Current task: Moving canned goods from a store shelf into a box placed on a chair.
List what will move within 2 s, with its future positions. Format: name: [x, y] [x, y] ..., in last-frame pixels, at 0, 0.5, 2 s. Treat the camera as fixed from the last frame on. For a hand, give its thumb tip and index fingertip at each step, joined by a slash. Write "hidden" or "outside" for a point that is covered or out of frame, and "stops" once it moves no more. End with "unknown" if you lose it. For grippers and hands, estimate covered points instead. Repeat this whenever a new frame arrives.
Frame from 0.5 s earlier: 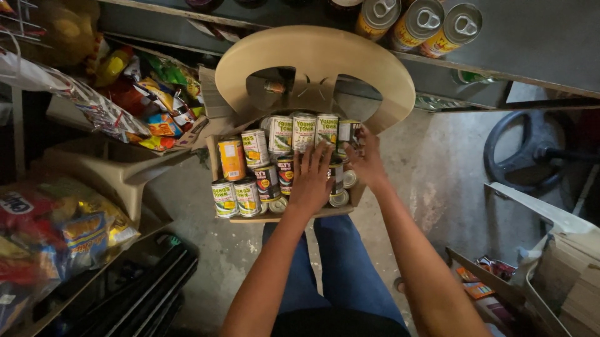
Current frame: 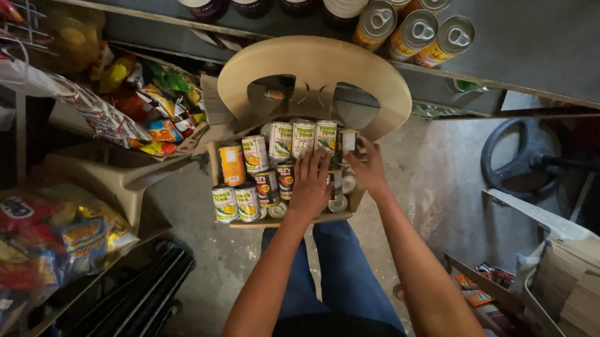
dark-labeled can: [348, 141] [351, 143] [374, 244]
left hand: [333, 183]/[328, 152] [333, 183]/[329, 154] [320, 15]/outside
right hand: [347, 152]/[359, 136] [346, 155]/[363, 134] [323, 3]/outside

